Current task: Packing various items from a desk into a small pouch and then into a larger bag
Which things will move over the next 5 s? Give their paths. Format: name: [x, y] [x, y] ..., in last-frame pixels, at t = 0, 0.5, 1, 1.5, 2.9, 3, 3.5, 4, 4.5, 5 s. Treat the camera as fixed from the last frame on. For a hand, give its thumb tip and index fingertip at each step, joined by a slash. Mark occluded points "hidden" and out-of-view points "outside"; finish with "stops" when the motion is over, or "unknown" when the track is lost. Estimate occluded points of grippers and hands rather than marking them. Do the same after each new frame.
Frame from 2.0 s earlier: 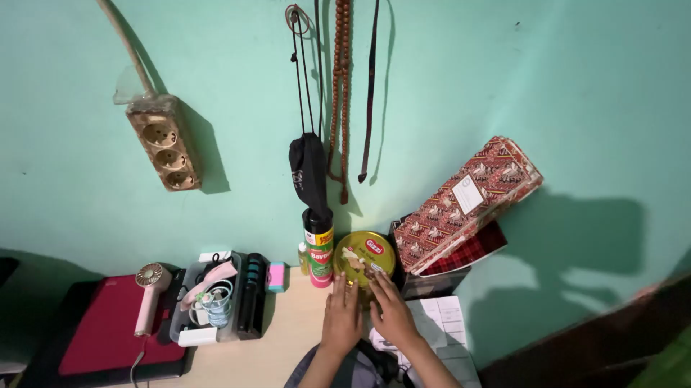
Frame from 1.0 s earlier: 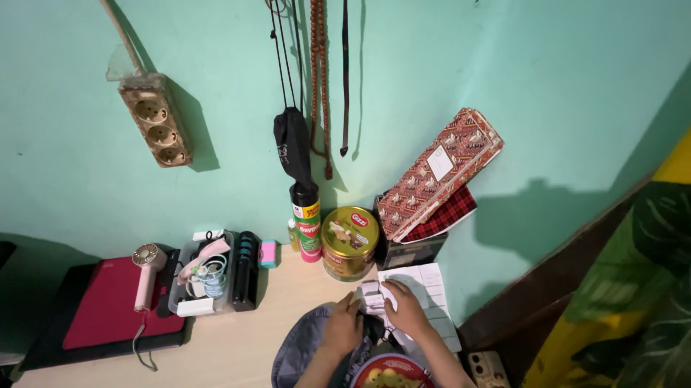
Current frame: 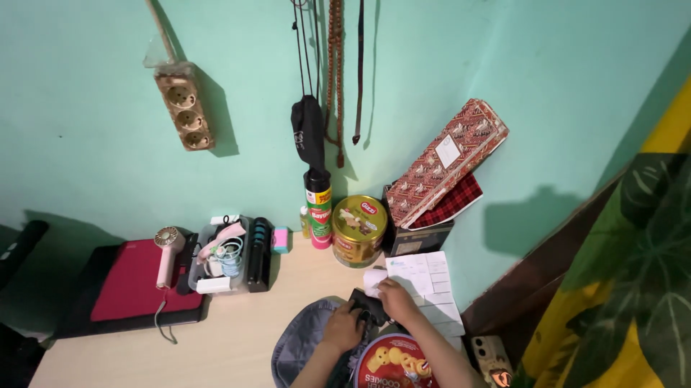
small white paper receipts: [374, 282] [370, 283] [360, 291] [369, 299] [384, 302] [384, 302] [383, 303] [383, 297] [377, 297] [376, 297]
left hand: [365, 321]/[362, 308] [353, 297]/[353, 290] [356, 290]/[357, 287] [358, 292]/[357, 288] [363, 294]/[365, 288] [362, 295]/[363, 290] [360, 295]/[360, 290] [362, 295]/[366, 288] stops
right hand: [380, 293]/[375, 289] [377, 294]/[375, 290] [375, 309]/[365, 302] [385, 312]/[381, 295] [419, 305]/[411, 298] [418, 310]/[411, 299] [421, 307]/[417, 298] [408, 288]/[404, 273] [395, 295]/[383, 275] [385, 299]/[382, 286]

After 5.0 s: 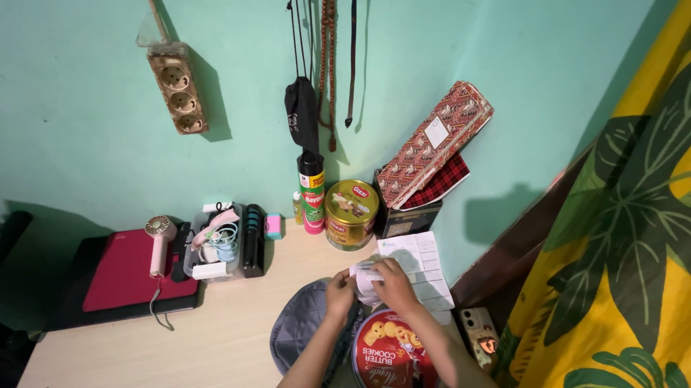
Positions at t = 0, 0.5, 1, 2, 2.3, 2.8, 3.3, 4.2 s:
small white paper receipts: [366, 279] [366, 279] [361, 276] [363, 273] [369, 271] [384, 266] [405, 253] [405, 253]
left hand: [355, 276]/[358, 268] [362, 281]/[359, 268] [354, 286]/[354, 265] [355, 279]/[351, 266] [364, 277]/[359, 266] [376, 275]/[375, 265] [393, 263]/[390, 253] [399, 273]/[401, 259]
right hand: [374, 280]/[371, 268] [367, 275]/[375, 259] [364, 275]/[371, 259] [375, 284]/[373, 261] [367, 294]/[373, 271] [381, 287]/[386, 278] [403, 268]/[409, 262] [401, 268]/[405, 259]

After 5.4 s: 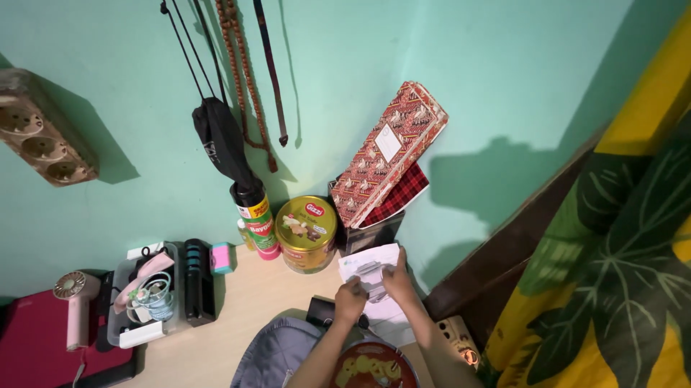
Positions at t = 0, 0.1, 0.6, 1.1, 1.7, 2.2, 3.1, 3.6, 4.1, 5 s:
small white paper receipts: [373, 278] [372, 278] [374, 283] [371, 284] [369, 278] [368, 279] [370, 276] [376, 273] [378, 272] [379, 265]
white printed paper sheet: [384, 289] [384, 289] [382, 297] [380, 300] [379, 301] [377, 301] [378, 301] [382, 300] [383, 299] [381, 294]
left hand: [362, 288]/[359, 277] [365, 292]/[363, 283] [365, 289]/[358, 269] [358, 293]/[359, 282] [361, 295]/[356, 286] [359, 297]/[357, 287] [363, 298]/[360, 271] [365, 299]/[357, 270] [363, 294]/[360, 288] [373, 268]/[367, 259]
right hand: [385, 268]/[405, 247] [384, 267]/[397, 249] [389, 273]/[391, 265] [386, 284]/[387, 282] [380, 282]/[372, 263] [386, 286]/[379, 266] [386, 288]/[389, 261] [395, 275]/[395, 250] [387, 265]/[391, 268] [390, 271]/[397, 260]

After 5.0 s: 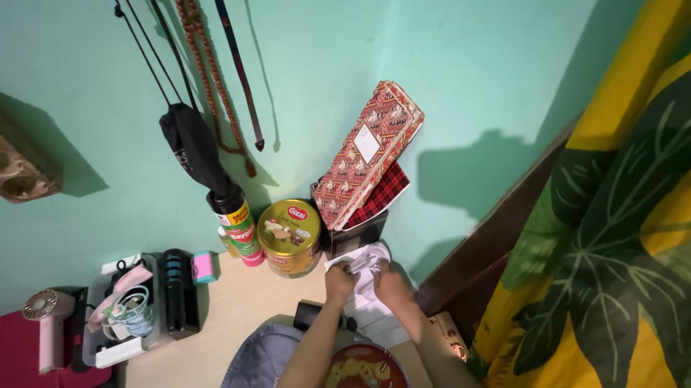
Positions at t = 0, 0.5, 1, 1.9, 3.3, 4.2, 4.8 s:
red butter cookie tin: [362, 372] [362, 372] [362, 372] [362, 372] [366, 383] [383, 345] [385, 332]
white printed paper sheet: [368, 296] [366, 293] [363, 323] stops
left hand: [359, 271]/[353, 262] [348, 263]/[344, 256] [343, 279]/[339, 270] [330, 337]/[329, 327] outside [349, 382]/[347, 363] [357, 367]/[352, 348]
right hand: [376, 273]/[383, 262] [376, 273]/[383, 259] [373, 283]/[375, 266] [356, 327]/[356, 330] [385, 383]/[378, 379] [424, 347]/[418, 350] [430, 336]/[425, 342]

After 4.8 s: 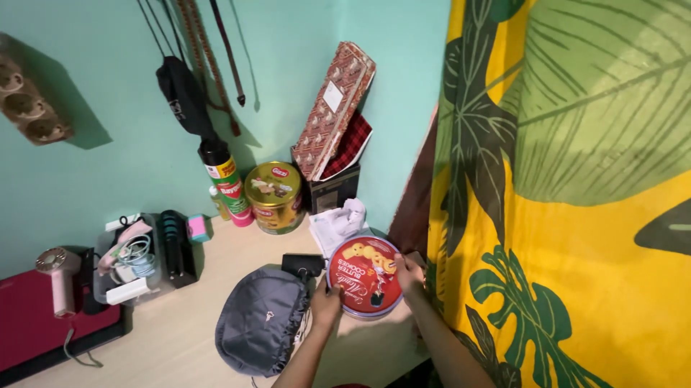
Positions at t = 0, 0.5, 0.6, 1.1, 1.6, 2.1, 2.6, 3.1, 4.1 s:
red butter cookie tin: [366, 276] [349, 275] [346, 274] [326, 271] [302, 274] [264, 277] [240, 294] [226, 312] [226, 320]
grey drawstring pouch: [262, 321] [262, 321] [262, 321] [262, 321] [262, 321] [262, 321] [265, 349] [267, 353] [302, 368]
left hand: [337, 284]/[332, 273] [316, 288]/[315, 279] [311, 287]/[309, 277] [290, 286]/[284, 275] [262, 293]/[257, 283] [221, 305]/[222, 295] [193, 328]/[193, 317] [175, 353]/[174, 340] [179, 362]/[181, 350]
right hand: [397, 254]/[394, 263] [372, 254]/[375, 242] [369, 247]/[371, 241] [356, 245]/[349, 252] [330, 247]/[323, 248] [315, 249]/[309, 253] [291, 295]/[294, 291] [280, 307]/[281, 278] [300, 338]/[276, 329]

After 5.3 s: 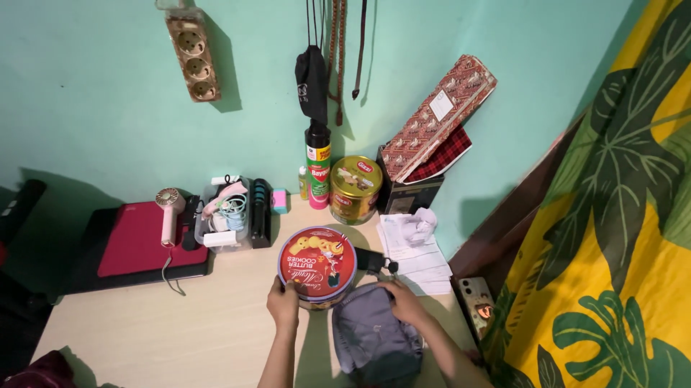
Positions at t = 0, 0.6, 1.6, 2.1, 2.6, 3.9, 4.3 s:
red butter cookie tin: [317, 265] [303, 266] [312, 270] stops
left hand: [289, 282]/[292, 279] [277, 283]/[280, 282] [287, 274]/[266, 269] [311, 243]/[309, 229] [339, 207]/[336, 195] [359, 190]/[344, 165] [359, 195]/[343, 170]
right hand: [394, 301]/[374, 283] [378, 278]/[368, 270] [363, 251]/[357, 246] [373, 231]/[370, 222] [371, 204]/[375, 188] [364, 193]/[371, 170] [365, 198]/[371, 175]

